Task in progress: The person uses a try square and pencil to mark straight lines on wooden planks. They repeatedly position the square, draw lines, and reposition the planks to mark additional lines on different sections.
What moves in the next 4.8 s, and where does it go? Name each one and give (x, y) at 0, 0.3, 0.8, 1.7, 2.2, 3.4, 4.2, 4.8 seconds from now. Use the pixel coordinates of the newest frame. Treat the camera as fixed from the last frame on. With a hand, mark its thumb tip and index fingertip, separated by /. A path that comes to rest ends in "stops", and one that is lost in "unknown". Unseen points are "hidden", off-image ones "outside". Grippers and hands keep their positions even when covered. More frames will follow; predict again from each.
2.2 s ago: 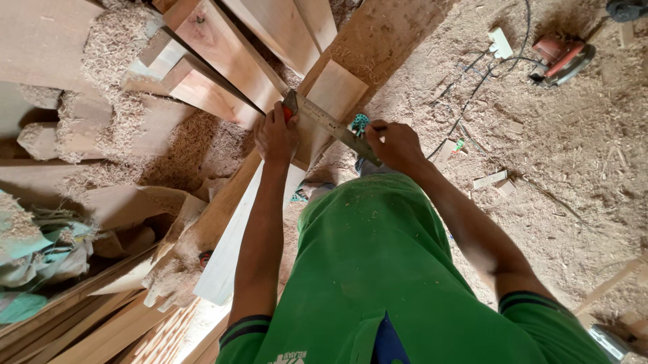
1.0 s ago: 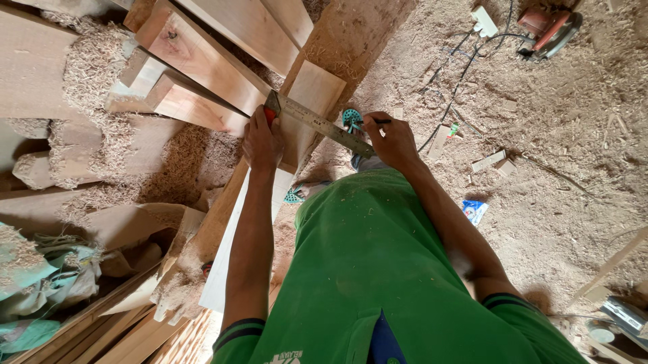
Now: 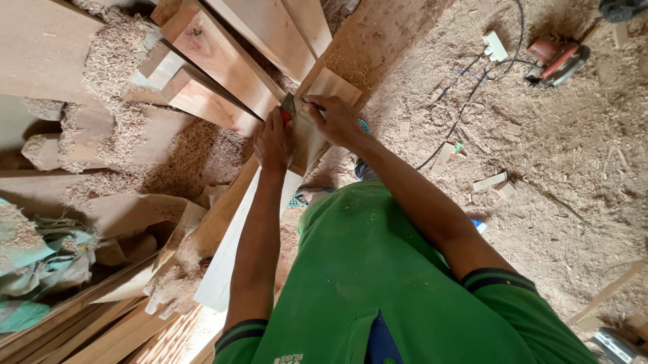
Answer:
steel try square with orange handle: (296, 109) (320, 121) (329, 118) (333, 109) (322, 103) (332, 149) (390, 103) (352, 90)
black pencil: (315, 105) (350, 111) (408, 120) (410, 118) (355, 95) (440, 148) (445, 94) (395, 77)
pale wooden plank: (239, 238) (239, 238) (239, 238) (239, 238) (239, 238) (239, 238) (256, 211) (279, 160)
left hand: (290, 122)/(276, 106) (291, 121)/(275, 106) (297, 111)/(281, 97) (302, 104)/(285, 90) (302, 104)/(285, 90) (321, 156)/(297, 139) (275, 223)/(234, 199) (307, 161)/(279, 131)
right hand: (308, 106)/(308, 97) (365, 129)/(369, 134) (402, 117)/(400, 120) (404, 115)/(402, 115) (348, 95)/(347, 91) (365, 161)/(366, 131) (419, 124)/(432, 118) (379, 112)/(398, 104)

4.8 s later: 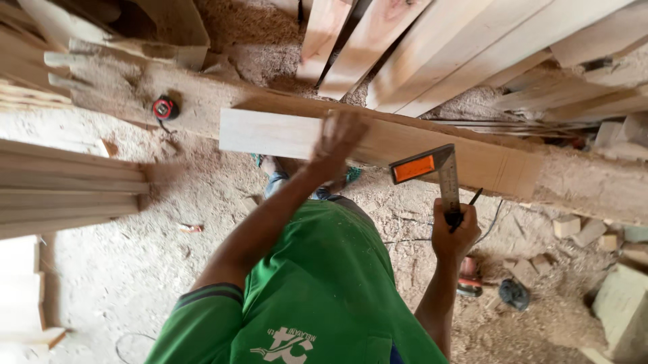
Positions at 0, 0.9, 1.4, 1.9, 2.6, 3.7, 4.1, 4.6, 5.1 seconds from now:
steel try square with orange handle: (443, 170) (385, 157) (278, 157) (285, 115) (280, 115) (278, 122) (277, 114) stops
black pencil: (474, 199) (435, 170) (322, 120) (309, 136) (317, 134) (270, 109) (266, 76) (283, 118) (291, 132)
pale wooden plank: (370, 142) (411, 164) (411, 164) (360, 175) (291, 200) stops
left hand: (349, 156)/(373, 122) (314, 148)/(319, 133) (281, 179)/(283, 172) (296, 146)/(295, 144) (288, 142)/(292, 139) (289, 140)/(288, 141) (287, 140)/(288, 142) (287, 140)/(291, 140) (282, 141)/(285, 138)
right hand: (438, 200)/(451, 211) (404, 185)/(418, 182) (319, 155)/(300, 120) (302, 140)/(298, 130) (311, 144)/(308, 135) (259, 122)/(269, 123) (257, 92)/(268, 91) (268, 124)/(272, 119) (277, 132)/(277, 123)

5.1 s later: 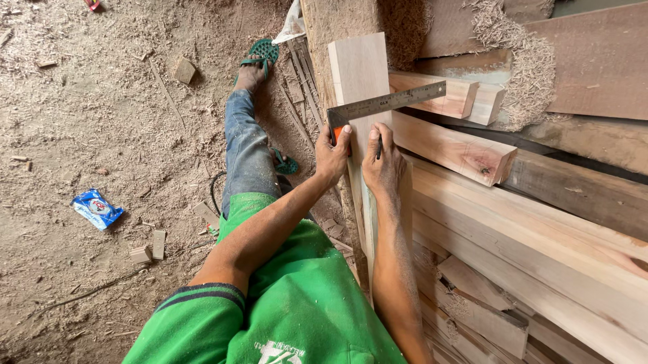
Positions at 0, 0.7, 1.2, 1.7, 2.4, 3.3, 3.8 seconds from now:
steel try square with orange handle: (375, 105) (374, 105) (391, 101) (394, 99) (374, 105) (369, 83) (370, 83)
black pencil: (379, 147) (383, 142) (369, 101) (366, 99) (382, 125) (373, 148) (394, 114)
left hand: (348, 128)/(345, 125) (348, 127)/(346, 123) (348, 128)/(340, 126) (347, 128)/(340, 128) (348, 130)/(342, 129) (345, 106)/(343, 104) (346, 107)/(341, 110)
right hand: (374, 132)/(377, 124) (376, 130)/(379, 120) (359, 96)/(356, 99) (355, 96)/(352, 99) (370, 112)/(368, 108) (369, 129)/(371, 120) (381, 104)/(376, 106)

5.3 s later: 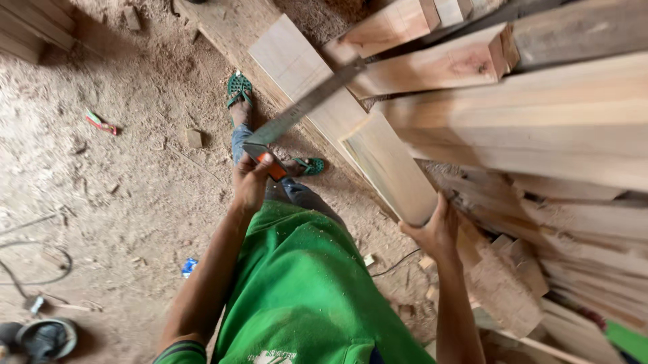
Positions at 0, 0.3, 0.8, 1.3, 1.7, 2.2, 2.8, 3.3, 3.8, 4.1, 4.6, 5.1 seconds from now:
steel try square with orange handle: (289, 118) (270, 84) (246, 28) (272, 14) (307, 82) (294, 65) (289, 62) (288, 66) (286, 66) (253, 94) (289, 60) (285, 68)
black pencil: hidden hidden (347, 121) (334, 102) (368, 97) (357, 77) (356, 74) (354, 76) (395, 64) (262, 56) (224, 99) (357, 74)
pale wooden plank: (390, 169) (356, 136) (320, 107) (330, 115) stops
left hand: (269, 156)/(269, 151) (258, 134)/(259, 128) (239, 100)/(233, 83) (306, 90)/(311, 15) (347, 99)/(352, 84) (348, 84)/(352, 59) (345, 84)/(347, 60) (346, 86)/(346, 61) (343, 83)/(344, 60) (344, 68)/(339, 66) (338, 59)/(335, 46) (340, 79)/(339, 55)
right hand: (402, 225)/(445, 190) (368, 198)/(409, 158) (314, 144)/(361, 93) (311, 94)/(325, 79) (356, 85)/(358, 84) (340, 94)/(341, 71) (339, 81)/(342, 61) (340, 80)/(339, 66) (384, 55)/(371, 57) (254, 54)/(262, 62) (236, 90)/(234, 80) (352, 77)/(351, 69)

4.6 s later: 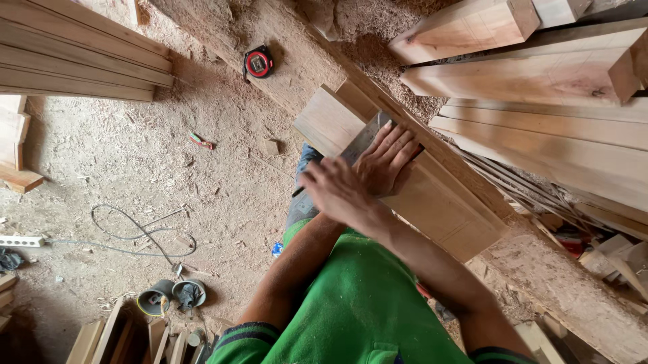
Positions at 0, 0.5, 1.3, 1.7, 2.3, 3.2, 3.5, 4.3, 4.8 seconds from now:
steel try square with orange handle: (358, 145) (355, 152) (356, 148) (355, 148) (354, 149) (360, 136) (345, 154) (337, 135) (334, 138)
black pencil: (302, 189) (430, 146) (425, 157) (423, 157) (432, 153) (307, 185) (430, 136) (401, 140) (427, 125)
left hand: (409, 140)/(406, 127) (411, 162)/(410, 135) (416, 159)/(414, 130) (415, 159)/(413, 130) (412, 158)/(411, 131) (409, 149)/(405, 128) (410, 161)/(411, 132) (395, 144)/(393, 114) (395, 140)/(393, 113)
right hand: (312, 179)/(309, 169) (424, 150)/(424, 138) (410, 153)/(417, 132) (410, 154)/(415, 132) (423, 144)/(418, 137) (317, 176)/(317, 170) (424, 137)/(408, 147) (388, 134)/(392, 113) (416, 117)/(410, 119)

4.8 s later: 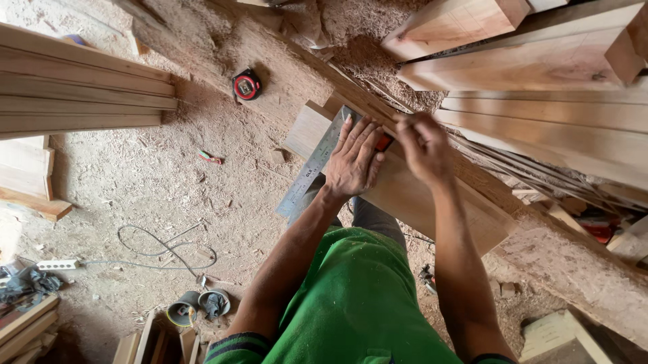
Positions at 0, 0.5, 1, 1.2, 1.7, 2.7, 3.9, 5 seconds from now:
steel try square with orange handle: (322, 155) (296, 189) (323, 146) (322, 149) (354, 198) (392, 257) (398, 264) (406, 264)
black pencil: (415, 131) (280, 154) (287, 187) (423, 167) hidden hidden hidden hidden
pale wooden plank: (395, 182) (395, 182) (395, 182) (395, 182) (395, 182) (409, 197) (466, 87) (490, 104)
pale wooden plank: (466, 187) (466, 187) (466, 187) (466, 187) (466, 187) (466, 187) (466, 187) (469, 249)
left hand: (382, 151)/(378, 125) (376, 154)/(376, 132) (383, 156)/(376, 128) (394, 150)/(387, 121) (457, 242)/(449, 240) (403, 222)/(448, 206) (453, 77)/(483, 96) (382, 219)/(412, 177)
right hand: (404, 125)/(398, 126) (291, 160)/(304, 160) (281, 189)/(282, 189) (419, 171)/(405, 164) (399, 222)/(400, 211) (381, 282)/(376, 288) (375, 302)/(367, 302) (395, 286)/(396, 279)

